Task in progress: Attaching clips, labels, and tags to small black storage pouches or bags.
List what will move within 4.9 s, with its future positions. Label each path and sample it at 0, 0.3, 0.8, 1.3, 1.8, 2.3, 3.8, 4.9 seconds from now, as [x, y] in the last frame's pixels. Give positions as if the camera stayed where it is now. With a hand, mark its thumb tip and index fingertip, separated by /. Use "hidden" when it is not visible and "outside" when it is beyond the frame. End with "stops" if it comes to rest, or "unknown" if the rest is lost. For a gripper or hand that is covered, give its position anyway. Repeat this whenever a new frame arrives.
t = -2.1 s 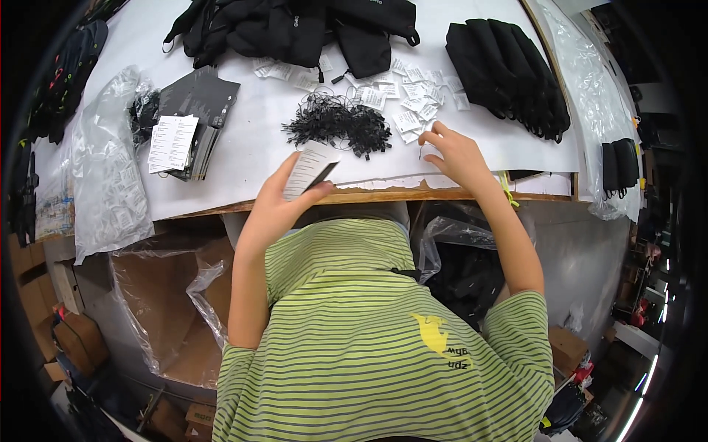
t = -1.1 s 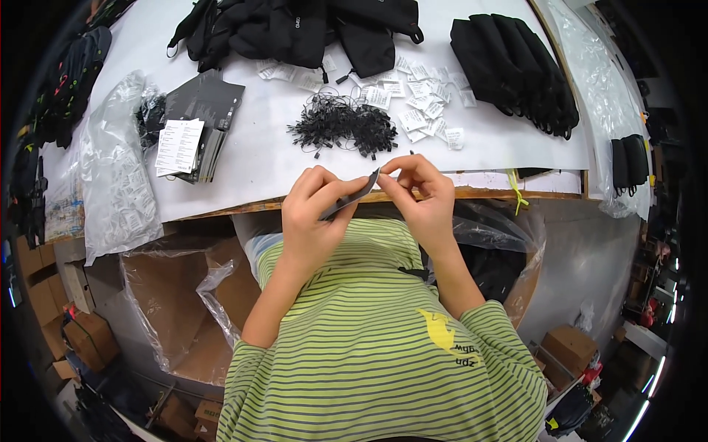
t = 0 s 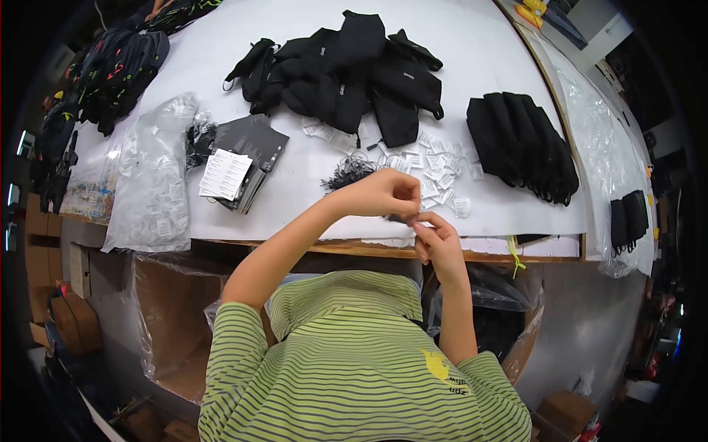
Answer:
black zippered pouch: hidden hidden hidden [332, 63] [334, 58] [340, 194] [294, 221] [294, 221]
black zippered pouch: hidden hidden hidden hidden hidden [310, 147] [299, 164] [299, 164]
black and white paper hang tags: [403, 218] [422, 209] [400, 229] [406, 232] [397, 231] [412, 225] [329, 252] [336, 258]
black tag string with clip: [415, 219] hidden hidden hidden hidden hidden [337, 260] [331, 274]
left hand: [417, 211]/[410, 211] [388, 141]/[378, 126] [318, 100]/[300, 89] [324, 83]/[308, 92] [321, 82]/[318, 67] [357, 210]/[358, 189] [309, 272]/[310, 269] [330, 277]/[318, 272]
right hand: [414, 225]/[407, 226] [433, 212]/[422, 217] [417, 227]/[407, 233] [416, 231]/[405, 236] [410, 230]/[399, 235] [422, 228]/[413, 233] [339, 266]/[342, 261] [336, 272]/[340, 273]

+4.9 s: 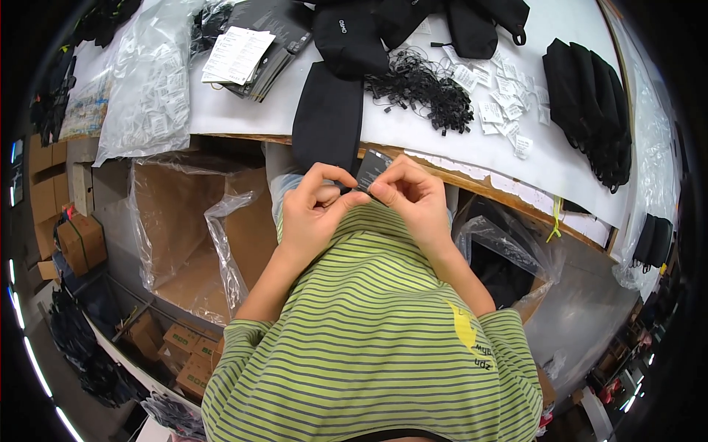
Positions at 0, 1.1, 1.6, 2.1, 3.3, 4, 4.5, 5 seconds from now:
black zippered pouch: [327, 116] [364, 132] [377, 122] [374, 121] [384, 190] [368, 226] [343, 190] [374, 216]
black and white paper hang tags: [374, 170] [445, 172] [451, 151] [455, 143] [456, 168] [444, 184] [475, 198] [498, 130]
black tag string with clip: [364, 190] [458, 170] [490, 161] [493, 161] hidden hidden hidden [478, 172]
left hand: [362, 193]/[347, 185] [338, 123]/[377, 101] [342, 115]/[351, 105] [348, 122]/[354, 107] [367, 193]/[378, 185] [342, 245]/[343, 227] [322, 194]/[315, 181] [355, 231]/[351, 218]
right hand: [371, 188]/[375, 191] [458, 165]/[458, 178] [513, 161]/[508, 172] [516, 166]/[513, 177] [405, 200]/[407, 188] [423, 250]/[414, 191] [453, 216]/[463, 177] [502, 128]/[494, 130]

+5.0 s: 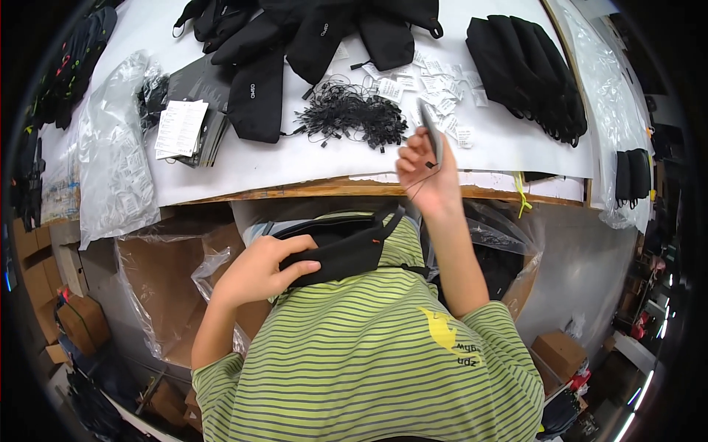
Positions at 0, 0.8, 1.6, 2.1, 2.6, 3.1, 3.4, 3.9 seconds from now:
black zippered pouch: [332, 248] [366, 219] [396, 156] [313, 130] [362, 169] [316, 135] [333, 134] [346, 170]
left hand: [317, 266]/[312, 255] [361, 237]/[361, 227] [395, 138]/[397, 121] [314, 147]/[310, 122] [373, 180]/[368, 160] [307, 127]/[315, 115] [316, 126]/[322, 117] [308, 171]/[306, 144]
right hand: [434, 127]/[426, 132] [384, 244]/[390, 233] [421, 188]/[426, 175] [368, 188]/[380, 175] [401, 130]/[416, 104] [374, 221]/[374, 210] [374, 198]/[345, 177] [393, 192]/[403, 141]

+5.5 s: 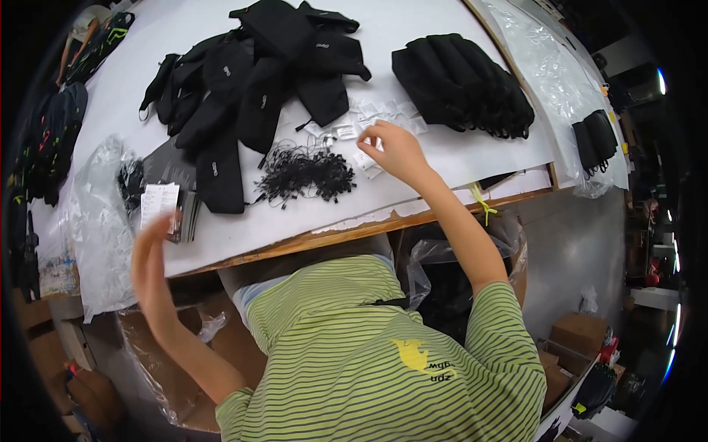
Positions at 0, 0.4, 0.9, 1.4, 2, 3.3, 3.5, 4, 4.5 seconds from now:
black zippered pouch: [260, 106] [260, 106] [260, 106] [260, 106] [260, 106] [266, 127] [276, 181] [271, 184] [266, 190]
black and white paper hang tags: [159, 207] [163, 208] [148, 210] [238, 211] [300, 229] [343, 235] [345, 246] [334, 233] [302, 247]
black tag string with clip: hidden [336, 130] [424, 154] [383, 157] [318, 205] [352, 229] [342, 228] [320, 225] [293, 231]
left hand: [149, 262]/[151, 242] [167, 220]/[138, 216] [142, 220]/[134, 221] [265, 218]/[233, 196] [308, 228]/[300, 217] [221, 131]/[227, 117] [246, 164]/[249, 142] [301, 232]/[297, 218] [274, 230]/[273, 227]
right hand: [362, 145]/[365, 143] [345, 133]/[349, 128] [425, 156]/[427, 149] [385, 159]/[389, 160] [323, 212]/[327, 207] [354, 231]/[353, 235] [354, 244]/[353, 247] [329, 226]/[333, 222] [316, 236]/[314, 228]

